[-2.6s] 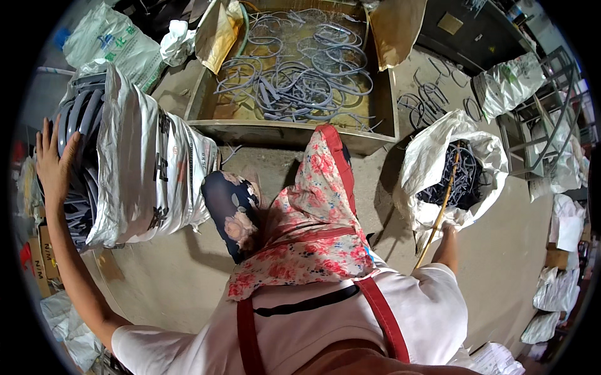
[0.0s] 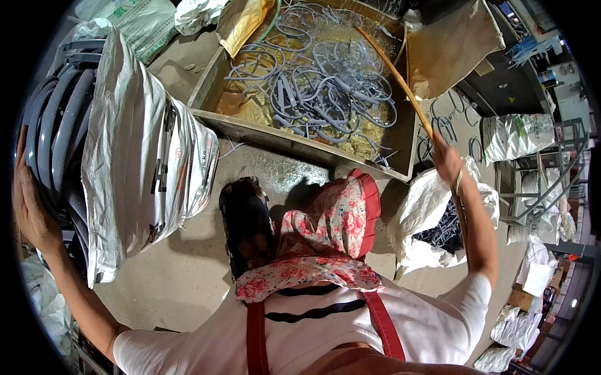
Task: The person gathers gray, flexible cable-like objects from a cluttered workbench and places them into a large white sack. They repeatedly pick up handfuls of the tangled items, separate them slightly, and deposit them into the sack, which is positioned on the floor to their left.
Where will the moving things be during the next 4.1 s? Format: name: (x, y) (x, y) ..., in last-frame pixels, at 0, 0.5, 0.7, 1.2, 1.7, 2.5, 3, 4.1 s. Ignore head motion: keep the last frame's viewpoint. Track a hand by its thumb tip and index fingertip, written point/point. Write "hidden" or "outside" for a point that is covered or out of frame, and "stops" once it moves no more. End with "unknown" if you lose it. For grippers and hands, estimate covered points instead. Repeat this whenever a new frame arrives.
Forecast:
long wooden stick: (421, 114) (331, 29) (340, 62) (380, 85) (369, 68) (407, 188) (420, 263) hidden
right hand: (436, 150)/(432, 128) (345, 51)/(342, 48) (354, 76)/(350, 72) (408, 119)/(402, 105) (376, 79)/(377, 79) (415, 258)/(419, 250) (379, 305)/(380, 309) (237, 164)/(237, 159)

